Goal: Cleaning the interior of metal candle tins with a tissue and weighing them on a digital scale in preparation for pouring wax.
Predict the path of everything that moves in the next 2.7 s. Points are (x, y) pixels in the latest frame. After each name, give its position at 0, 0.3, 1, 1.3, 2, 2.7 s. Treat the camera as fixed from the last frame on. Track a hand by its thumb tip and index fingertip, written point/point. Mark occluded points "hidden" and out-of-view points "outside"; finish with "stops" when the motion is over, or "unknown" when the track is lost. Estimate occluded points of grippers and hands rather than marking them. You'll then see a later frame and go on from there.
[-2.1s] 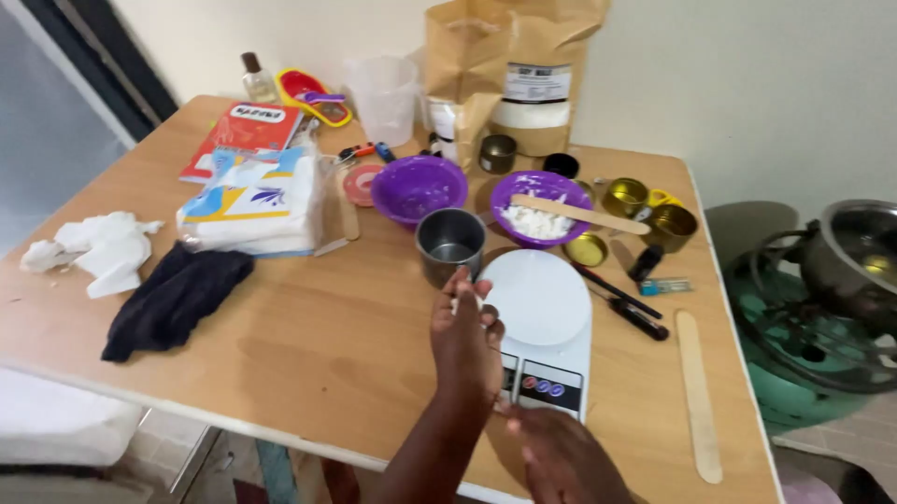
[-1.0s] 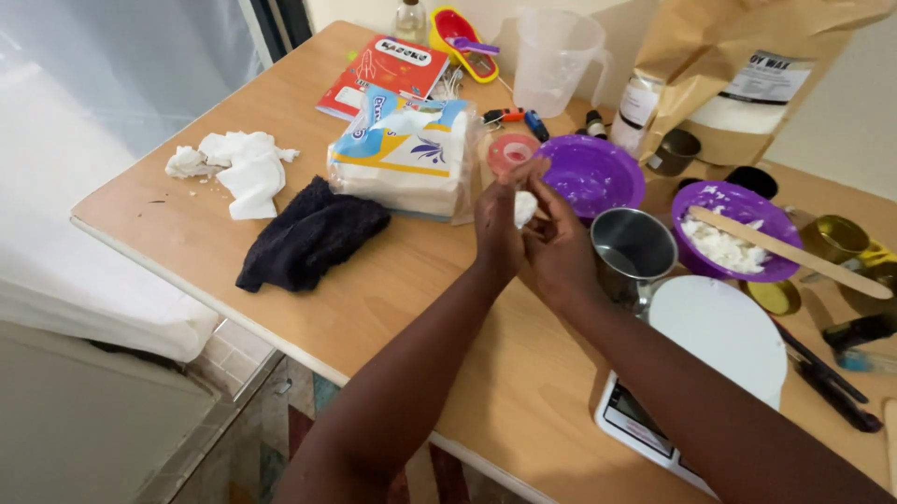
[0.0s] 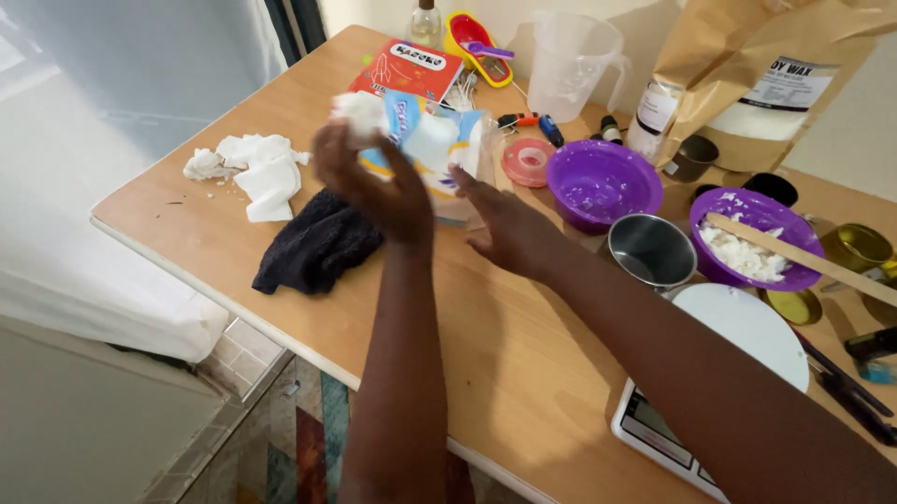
crumpled white tissue wad: (359, 115) (326, 138) (374, 130) (376, 132) (409, 150) (409, 150)
blue and white plastic tissue pack: (432, 151) (448, 171) (473, 176) (476, 158) (746, 386) outside
left hand: (375, 132)/(341, 121) (328, 147)/(304, 142) (367, 134)/(329, 131) (373, 140)/(348, 133) (460, 171)/(465, 159) outside
right hand: (469, 242)/(448, 166) (483, 231)/(471, 207) (510, 223)/(507, 209) (532, 198)/(534, 195) outside/(859, 474) outside

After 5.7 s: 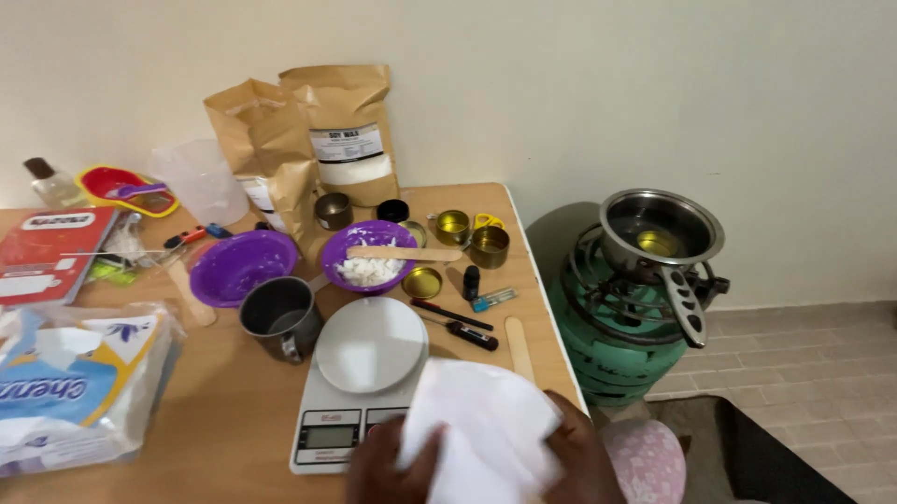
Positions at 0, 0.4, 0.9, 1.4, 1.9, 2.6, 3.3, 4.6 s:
flat white tissue sheet: (479, 431) (417, 386) (563, 436) (510, 438) (510, 429) (498, 410) stops
wide wooden craft stick: (520, 353) (520, 374) (584, 345) (533, 377) (475, 329) (486, 328) (486, 328) (479, 334)
left hand: (436, 429)/(428, 420) (385, 408)/(379, 412) (532, 443)/(548, 404) outside/(514, 412) (551, 461)/(525, 390) (525, 407)/(506, 356) (536, 399)/(486, 345) (554, 433)/(500, 355)
right hand: (527, 416)/(521, 420) (536, 422)/(559, 417) (602, 387)/(590, 394) (588, 398)/(566, 378) (517, 338)/(508, 315) (516, 411)/(502, 363) (547, 364)/(548, 363) (527, 341)/(528, 344)

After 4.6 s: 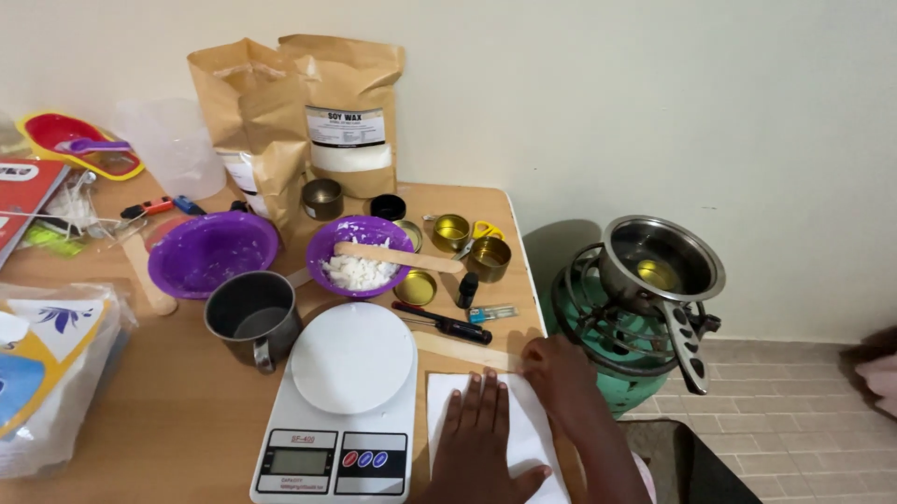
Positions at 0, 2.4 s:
wide wooden craft stick: (476, 356) (680, 260)
gold metal candle tin: (656, 273) (632, 256)
right hand: (527, 368)/(527, 371) (722, 269)/(710, 266)

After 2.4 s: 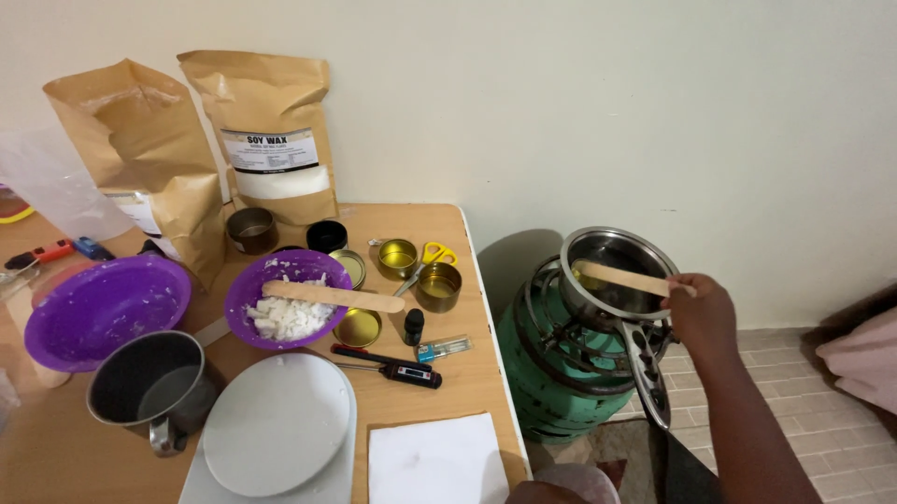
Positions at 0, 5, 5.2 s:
wide wooden craft stick: (635, 281) (680, 285) (703, 279)
gold metal candle tin: (589, 274) (645, 229) (660, 222)
right hand: (677, 290)/(667, 285) (706, 328)/(706, 318) (733, 325)/(732, 318)

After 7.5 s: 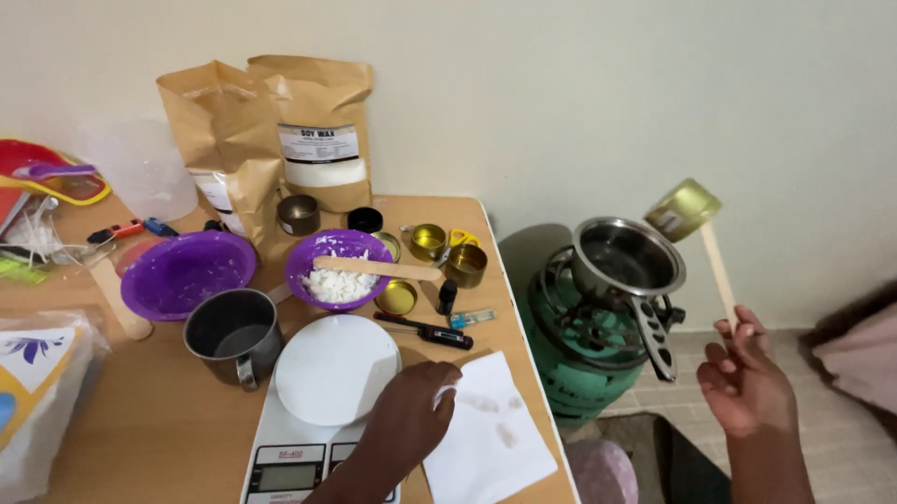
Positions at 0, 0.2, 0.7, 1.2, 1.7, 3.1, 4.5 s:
wide wooden craft stick: (719, 273) (715, 261) (698, 271) (641, 371) (591, 461) (509, 339) (470, 358)
gold metal candle tin: (683, 210) (698, 210) (673, 228) (680, 304) (516, 427) (473, 414) (464, 393)
left hand: (450, 392)/(461, 377) (449, 390)/(460, 374) (449, 389)/(458, 379) (443, 387)/(450, 372) (449, 371)/(452, 372) (476, 449)/(487, 370) (478, 393)/(458, 382)
right hand: (748, 325)/(743, 313) (725, 308)/(726, 296) (717, 309)/(714, 299) (727, 403)/(719, 377) (643, 494)/(625, 476) (538, 388)/(534, 359) (491, 358)/(496, 336)

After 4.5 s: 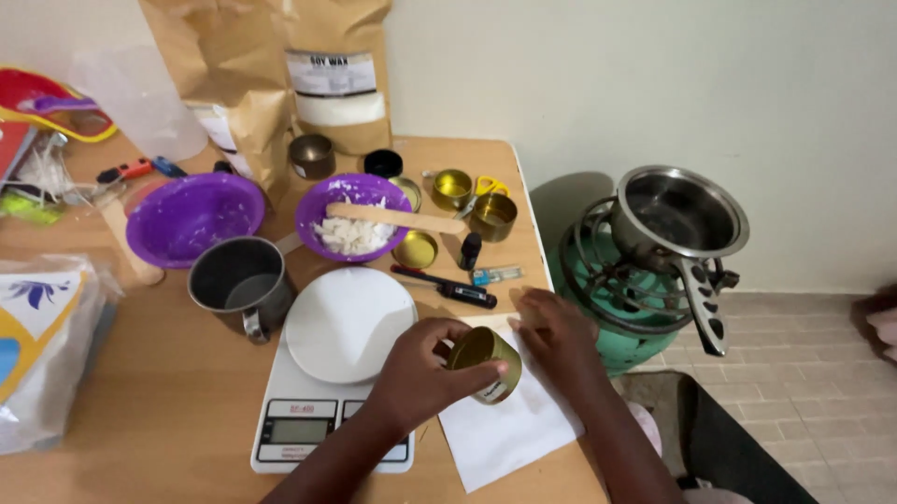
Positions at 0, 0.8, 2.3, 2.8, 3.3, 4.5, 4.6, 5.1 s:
gold metal candle tin: (485, 364) (485, 385) (486, 383) (484, 376) (484, 375) (485, 369) (482, 367) (478, 366)
left hand: (501, 367)/(479, 350) (491, 421)/(505, 351) (491, 420)/(500, 349) (494, 409)/(496, 344) (501, 409)/(495, 342) (508, 396)/(488, 335) (504, 391)/(484, 333) (500, 384)/(478, 331)
right hand: (516, 322)/(523, 297) (509, 419)/(506, 419) (503, 424)/(502, 416) (505, 415)/(503, 409) (500, 427)/(499, 428) (490, 437)/(492, 438) (485, 453)/(486, 452) (431, 445)/(443, 462)

